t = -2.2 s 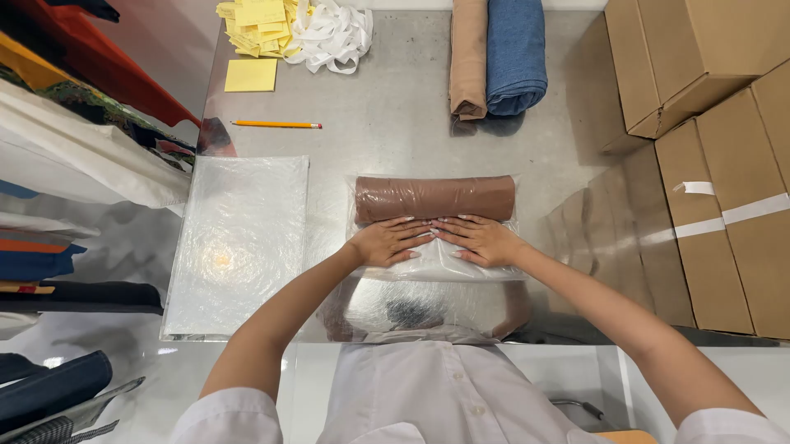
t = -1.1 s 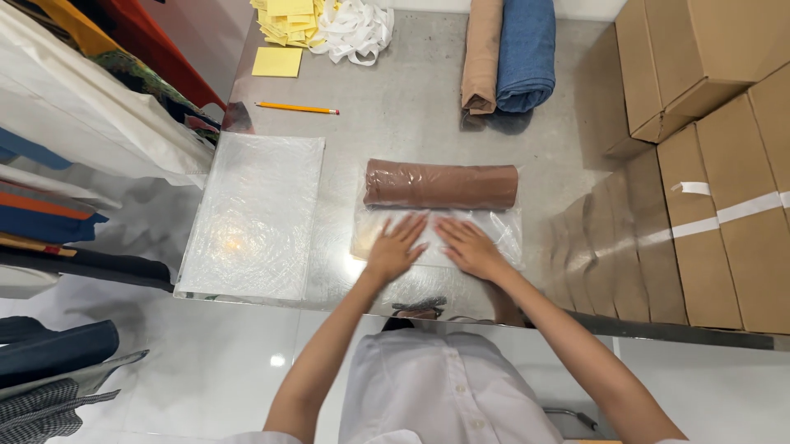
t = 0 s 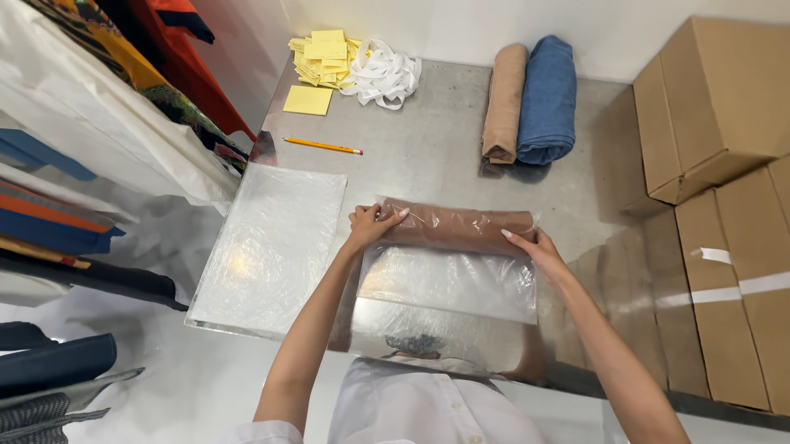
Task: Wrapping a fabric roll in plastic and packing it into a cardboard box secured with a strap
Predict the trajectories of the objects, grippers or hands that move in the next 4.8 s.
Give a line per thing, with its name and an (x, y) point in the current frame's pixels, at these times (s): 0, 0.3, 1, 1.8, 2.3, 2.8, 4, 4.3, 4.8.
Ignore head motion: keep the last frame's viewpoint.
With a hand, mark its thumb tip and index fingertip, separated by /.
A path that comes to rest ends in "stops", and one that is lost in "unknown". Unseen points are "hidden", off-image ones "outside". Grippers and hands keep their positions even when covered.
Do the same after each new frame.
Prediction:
brown fabric roll in plastic bag: (454, 239) (439, 201) (372, 149) (372, 134) stops
clear plastic bag: (272, 249) (272, 249) (272, 249) (272, 249) (282, 245) (313, 237) (435, 284) (337, 265) (396, 248)
left hand: (408, 215)/(386, 218) (387, 168)/(374, 173) (327, 114)/(309, 125) (270, 198)/(251, 189) (256, 216)/(235, 212) (332, 232)/(332, 222) (386, 278)/(379, 281) (254, 274)/(259, 273) (443, 231)/(445, 229)
right hand: (500, 234)/(514, 224) (480, 187)/(493, 180) (408, 130)/(428, 134) (451, 159)/(464, 159) (447, 192)/(455, 187) (398, 219)/(394, 212) (469, 254)/(468, 242) (400, 234)/(400, 221) (459, 222)/(447, 214)

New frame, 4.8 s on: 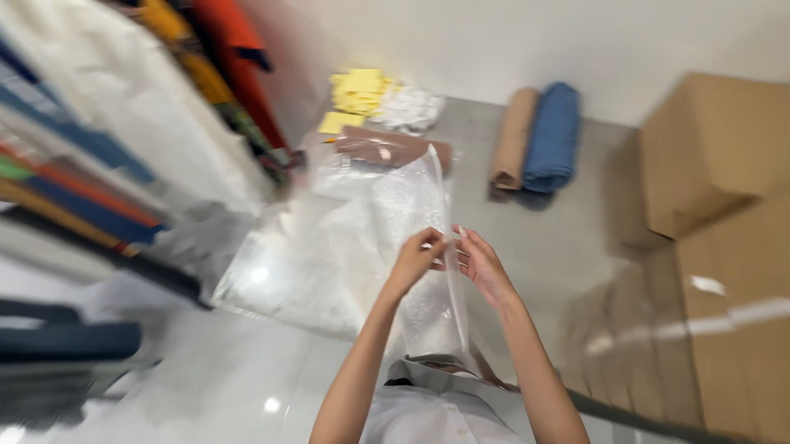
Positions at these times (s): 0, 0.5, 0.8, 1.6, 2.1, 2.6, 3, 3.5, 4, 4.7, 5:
clear plastic bag: (401, 253) (461, 294) (475, 298) (461, 292) (442, 297) (450, 296) (442, 296) (408, 257) (379, 252) (383, 254) (380, 247)
left hand: (446, 243)/(448, 241) (538, 264)/(539, 257) (531, 223)/(532, 220) (474, 192)/(482, 200) (449, 187)/(457, 195) (463, 214)/(458, 199) (387, 273)/(357, 256) (309, 240)/(301, 239) (457, 233)/(451, 236) (474, 231)/(472, 233) (466, 231)/(463, 233)
right hand: (459, 233)/(450, 228) (545, 264)/(541, 250) (545, 269)/(539, 263) (538, 269)/(541, 277) (586, 337)/(571, 318) (524, 288)/(529, 271) (520, 265)/(517, 260) (496, 237)/(497, 233) (477, 228)/(468, 225) (477, 235)/(474, 224) (469, 243)/(467, 227)

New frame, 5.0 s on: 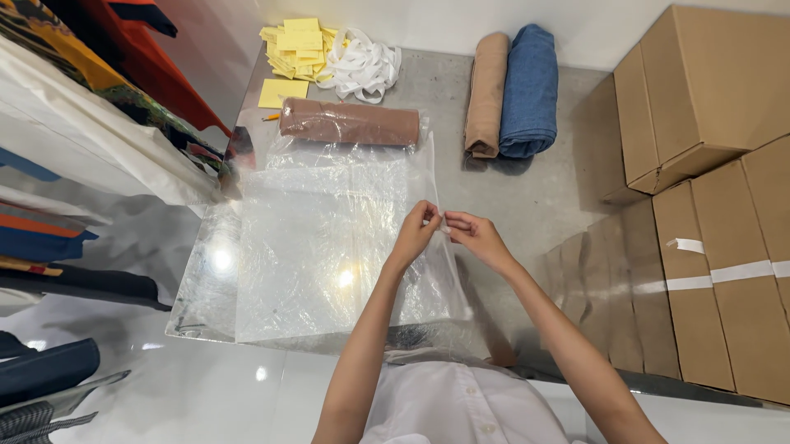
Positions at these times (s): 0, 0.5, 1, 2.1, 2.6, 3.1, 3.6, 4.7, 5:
left hand: (441, 215)/(438, 217) (441, 196)/(442, 206) (439, 248)/(429, 246) (432, 244)/(433, 240) (434, 279)/(426, 268) (423, 259)/(425, 265) (390, 250)/(401, 257) (421, 213)/(410, 226) (432, 202)/(438, 218)
right hand: (446, 230)/(442, 211) (429, 242)/(430, 228) (431, 223)/(421, 217) (450, 264)/(447, 259) (434, 256)/(443, 246) (427, 252)/(430, 269) (447, 209)/(446, 218) (412, 239)/(418, 238) (439, 225)/(439, 232)

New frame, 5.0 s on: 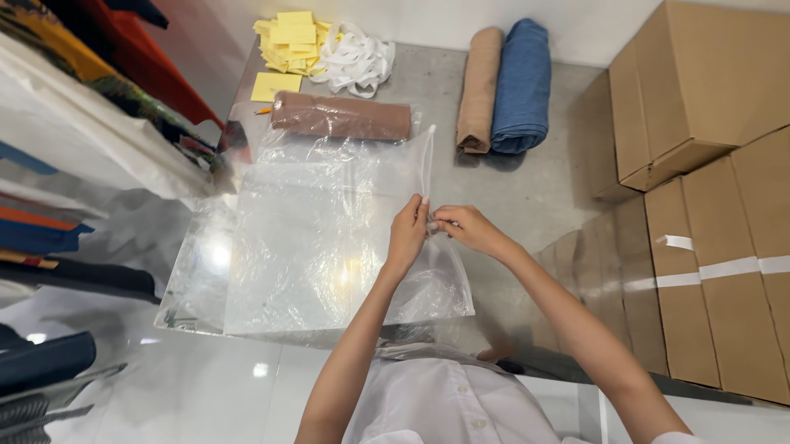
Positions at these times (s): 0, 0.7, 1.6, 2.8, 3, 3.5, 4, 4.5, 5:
clear plastic bag: (346, 242) (359, 228) (360, 232) (350, 245) (349, 245) (349, 242) (351, 248) (347, 246) (343, 244)
tan fabric roll: (479, 90) (483, 80) (480, 173) (508, 198) (497, 207) (480, 238) (505, 251) (468, 232) (441, 221)
left hand: (425, 200)/(431, 216) (426, 185)/(425, 197) (442, 200)/(440, 205) (430, 219)/(416, 206) (445, 219)/(439, 226) (423, 203)/(429, 223) (443, 219)/(436, 230) (441, 262)/(441, 249) (464, 291)/(464, 287)
right hand: (431, 224)/(432, 230) (476, 125)/(485, 143) (482, 231)/(500, 227) (522, 187)/(496, 196) (515, 216)/(476, 208) (478, 238)/(463, 219) (480, 247)/(466, 223) (451, 222)/(445, 217) (424, 202)/(421, 209)

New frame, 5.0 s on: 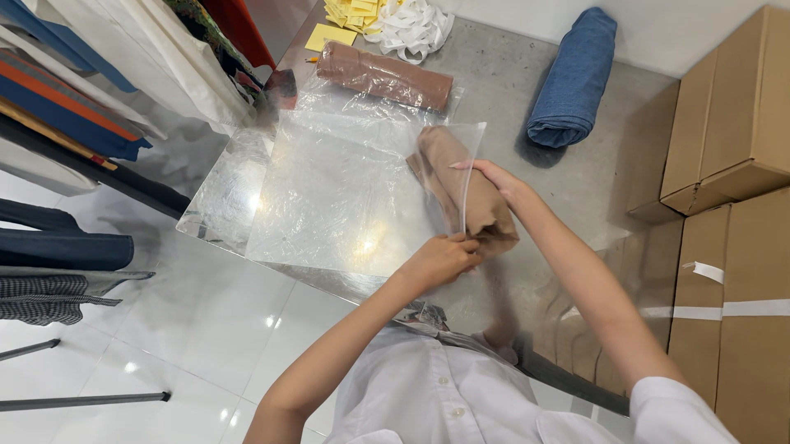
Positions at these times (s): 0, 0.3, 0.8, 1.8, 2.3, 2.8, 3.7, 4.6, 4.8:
clear plastic bag: (364, 195) (361, 193) (362, 190) (326, 197) (381, 185) (448, 184) (419, 205) (391, 259) (391, 264)
tan fabric roll: (463, 189) (448, 185) (426, 181) (386, 197) (408, 185) (467, 164) (440, 141) (421, 153) (421, 153)
left hand: (472, 269)/(473, 265) (470, 265)/(473, 260) (475, 254)/(475, 253) (367, 201)/(371, 168) (457, 277)/(484, 271) (380, 250)/(385, 214) (296, 268)/(318, 244) (300, 332)/(327, 330) (307, 338)/(335, 321)
right hand: (453, 170)/(448, 180) (438, 163)/(437, 171) (413, 158)/(434, 166) (394, 176)/(398, 181) (387, 180)/(387, 181) (472, 163)/(462, 163) (424, 128)/(441, 145) (403, 168)/(400, 160) (365, 221)/(363, 201)

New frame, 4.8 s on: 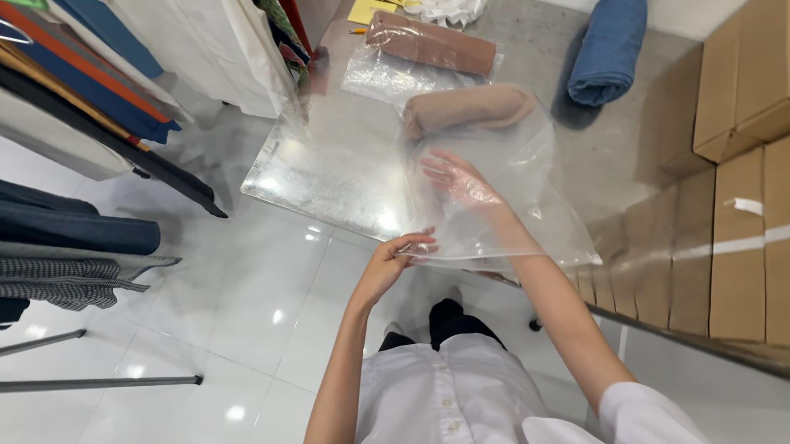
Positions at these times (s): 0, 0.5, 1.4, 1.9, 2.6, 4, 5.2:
clear plastic bag: (491, 183) (492, 202) (499, 226) (510, 230) (511, 228) (496, 218) (497, 77)
tan fabric roll: (469, 110) (469, 110) (469, 110) (469, 110) (469, 110) (467, 132) (480, 74)
left hand: (411, 257)/(438, 239) (424, 265)/(430, 252) (609, 311)/(607, 326) (591, 299)/(587, 325) (577, 297)/(585, 310) (422, 207)/(415, 223) (412, 85)/(417, 89)
right hand: (440, 163)/(431, 149) (575, 299)/(557, 296) (590, 296)/(589, 306) (590, 305)/(601, 313) (590, 301)/(587, 305) (565, 192)/(560, 198) (592, 105)/(593, 111)

